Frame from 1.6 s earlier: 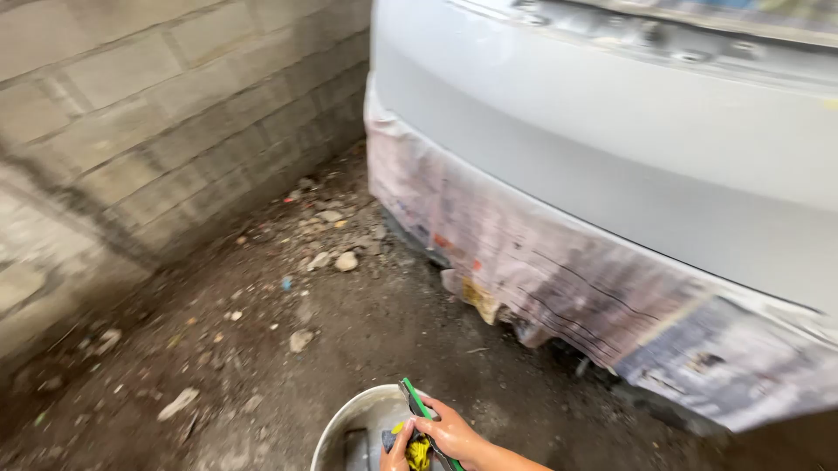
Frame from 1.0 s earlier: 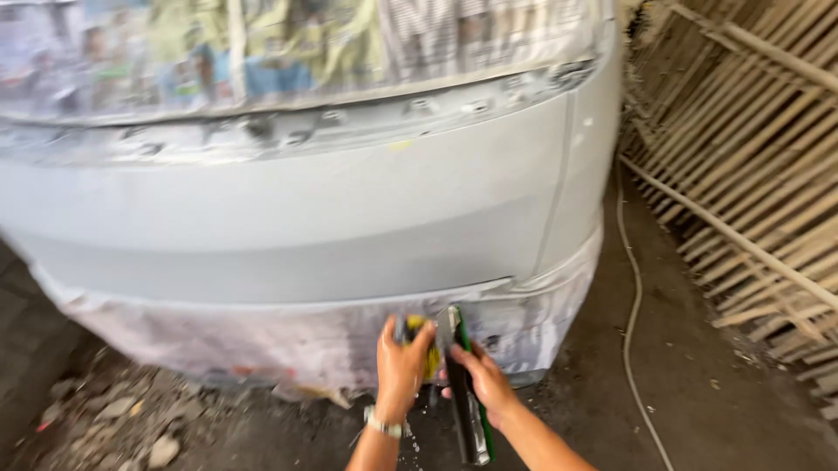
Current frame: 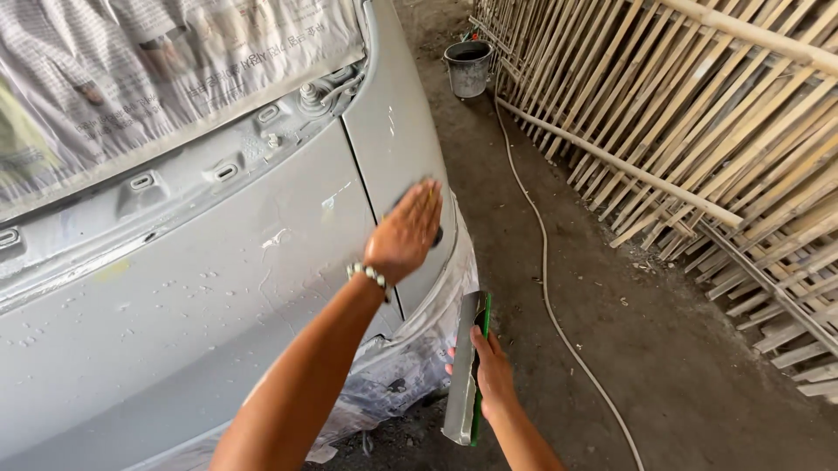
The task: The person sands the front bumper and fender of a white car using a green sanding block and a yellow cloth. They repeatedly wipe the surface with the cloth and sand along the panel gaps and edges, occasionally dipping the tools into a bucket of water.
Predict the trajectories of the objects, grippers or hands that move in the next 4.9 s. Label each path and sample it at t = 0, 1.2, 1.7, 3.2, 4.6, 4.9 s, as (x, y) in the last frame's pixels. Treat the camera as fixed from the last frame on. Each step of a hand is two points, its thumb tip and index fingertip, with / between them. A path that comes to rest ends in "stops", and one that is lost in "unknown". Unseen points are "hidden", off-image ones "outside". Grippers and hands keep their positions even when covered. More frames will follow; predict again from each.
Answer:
green sanding block: (467, 368) (424, 347) (471, 278) (463, 208) (466, 204) (468, 199)
yellow and gray cloth: (427, 228) (383, 141) (415, 40) (440, 207) (440, 196) (442, 190)
left hand: (427, 232)/(437, 195) (374, 157)/(376, 115) (407, 34)/outside (458, 148)/(439, 110) (418, 97)/(397, 37) (418, 63)/(385, 4)
right hand: (475, 329)/(465, 328) (428, 314)/(440, 295) (468, 246)/(467, 237) (473, 166)/(446, 176) (469, 164)/(439, 178) (472, 159)/(441, 170)

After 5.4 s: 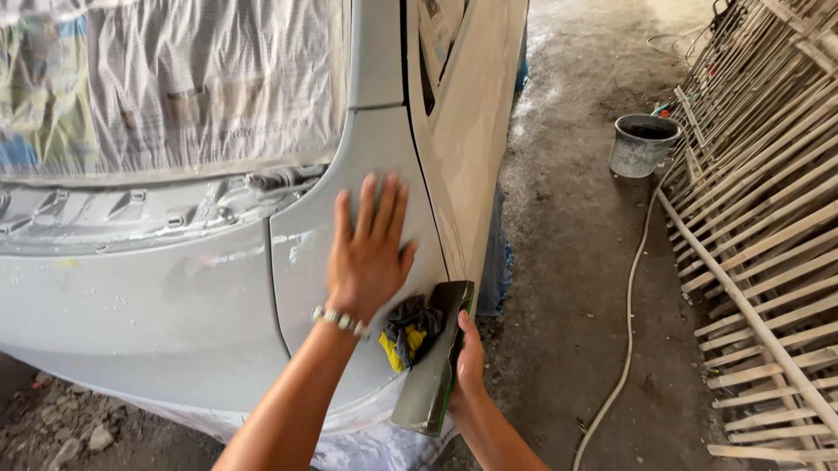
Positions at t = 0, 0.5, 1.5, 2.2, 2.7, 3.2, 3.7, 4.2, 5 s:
green sanding block: (433, 357) (457, 373) (469, 332) (453, 324) (468, 289) (468, 283) (475, 291) (479, 288) (476, 277)
yellow and gray cloth: (409, 332) (437, 350) (426, 296) (436, 217) (440, 203) (447, 189) (466, 187) (463, 190) (470, 188)
left hand: (413, 240)/(399, 184) (445, 288)/(453, 244) (429, 299)/(442, 259) (432, 236)/(453, 199) (441, 216)/(458, 181) (445, 200)/(452, 168) (462, 205)/(464, 174) stops
right hand: (463, 312)/(432, 301) (491, 332)/(452, 326) (505, 294)/(464, 280) (445, 305)/(465, 289) (458, 312)/(474, 266) (464, 306)/(471, 262) (474, 312)/(474, 272) (480, 311)/(479, 269) (476, 299)/(479, 257)

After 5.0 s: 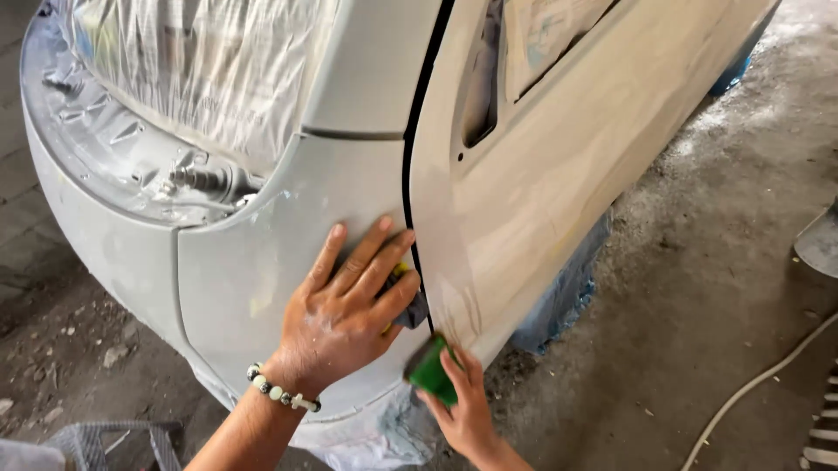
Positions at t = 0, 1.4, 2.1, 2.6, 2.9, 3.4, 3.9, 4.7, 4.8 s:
green sanding block: (432, 369) (429, 347) (427, 355) (423, 313) (420, 301) (419, 323) (410, 287) (436, 376) (436, 362)
yellow and gray cloth: (407, 297) hidden (382, 336) (374, 327) (368, 321) (357, 326) (362, 317) (400, 361) (411, 369)
left hand: (393, 306)/(406, 276) (403, 358)/(415, 328) (376, 337)/(369, 305) (376, 344)/(363, 306) (386, 331)/(361, 299) (376, 331)/(356, 290) (382, 336)/(359, 291) (387, 370)/(399, 320) (392, 373)/(414, 323)
right hand: (422, 391)/(444, 350) (413, 368)/(435, 325) (413, 377)/(438, 327) (402, 346)/(432, 285) (402, 333)/(434, 270) (400, 360)/(439, 291) (398, 323)/(434, 257) (419, 400)/(447, 349) (415, 388)/(448, 336)

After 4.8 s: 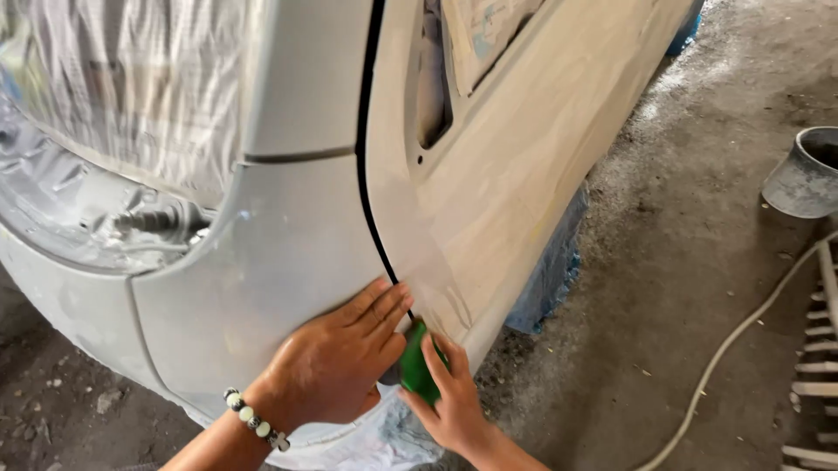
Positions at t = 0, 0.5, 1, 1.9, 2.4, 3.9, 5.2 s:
green sanding block: (419, 362) (429, 382) (424, 376) (427, 381) (419, 393) (354, 450) (373, 426)
yellow and gray cloth: (389, 374) hidden hidden hidden hidden (311, 434) hidden
left hand: (371, 381)/(386, 328) (380, 396)/(395, 348) (385, 402)/(402, 354) (383, 396)/(400, 357) (373, 417)/(389, 369) (307, 441)/(310, 408) (309, 445)/(315, 411)
right hand: (402, 390)/(427, 335) (416, 402)/(437, 357) (410, 395)/(432, 351) (413, 400)/(437, 358) (405, 414)/(431, 371) (352, 432)/(407, 398) (380, 392)/(426, 366)

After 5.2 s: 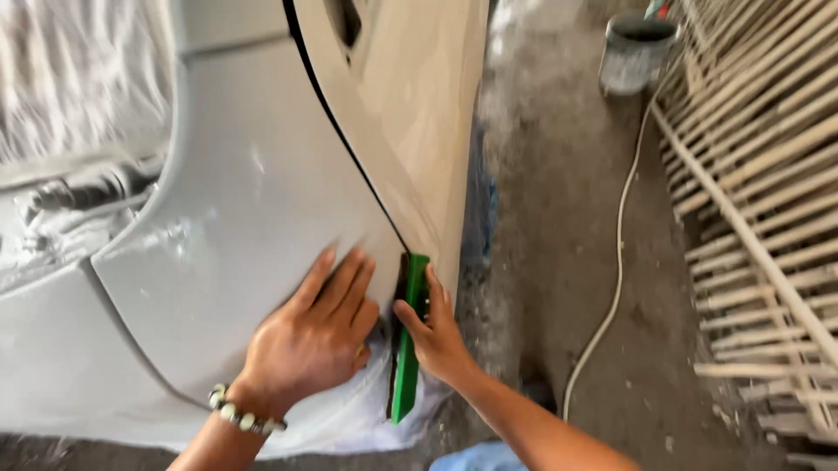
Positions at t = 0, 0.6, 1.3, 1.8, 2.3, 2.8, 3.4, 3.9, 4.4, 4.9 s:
green sanding block: (407, 338) (396, 356) (456, 321) (416, 269) (417, 262) (386, 205) (421, 270) (421, 346) (392, 368) (386, 391)
yellow and gray cloth: hidden hidden hidden (386, 296) (368, 272) (367, 264) (371, 269) (361, 276) (365, 290) (362, 297)
left hand: (366, 353)/(359, 316) (365, 345)/(361, 302) (400, 311)/(402, 262) (372, 296)/(380, 228) (363, 282)/(351, 226) (367, 279)/(343, 227) (362, 282)/(343, 226) (352, 298)/(337, 240) (357, 310)/(343, 241) (360, 307)/(341, 245)
right hand: (400, 302)/(430, 263) (391, 326)/(418, 280) (441, 306)/(458, 255) (415, 301)/(421, 236) (415, 288)/(421, 230) (392, 242)/(394, 167) (418, 304)/(427, 246) (409, 343)/(428, 282) (394, 323)/(427, 288) (382, 364)/(412, 327)

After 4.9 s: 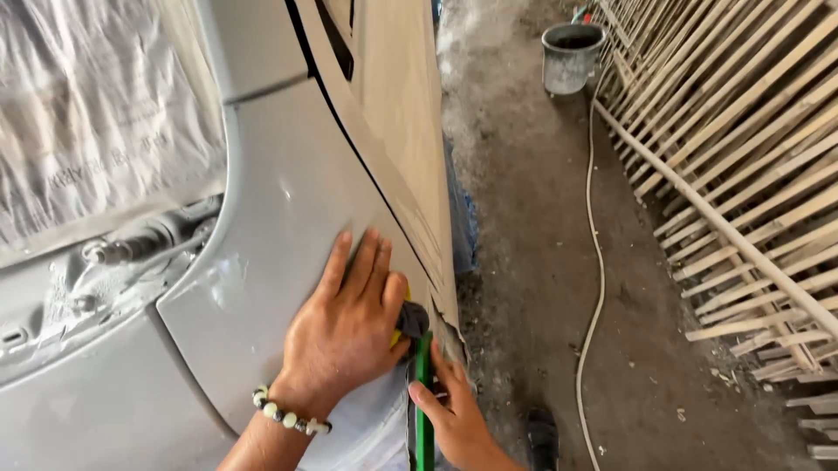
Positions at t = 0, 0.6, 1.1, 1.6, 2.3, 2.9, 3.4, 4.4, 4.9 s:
green sanding block: (423, 408) (416, 401) (422, 344) (421, 376) (415, 367) (423, 337) (412, 253) (381, 184) (375, 250)
yellow and gray cloth: (407, 318) (402, 327) (400, 324) (405, 331) (404, 312) (382, 310) (391, 274) (391, 258) (367, 298)
left hand: (404, 327)/(382, 274) (398, 334)/(381, 275) (398, 340)/(385, 283) (399, 340)/(389, 283) (397, 330)/(384, 261) (376, 331)/(362, 269) (389, 290)/(369, 241) (388, 247)/(353, 248) (368, 286)/(337, 288)
right hand: (416, 382)/(433, 343) (409, 381)/(428, 338) (417, 299)/(437, 270) (417, 347)/(431, 310) (410, 330)/(429, 293) (412, 337)/(424, 279) (415, 283)/(410, 225) (385, 224)/(384, 149) (395, 277)/(371, 228)

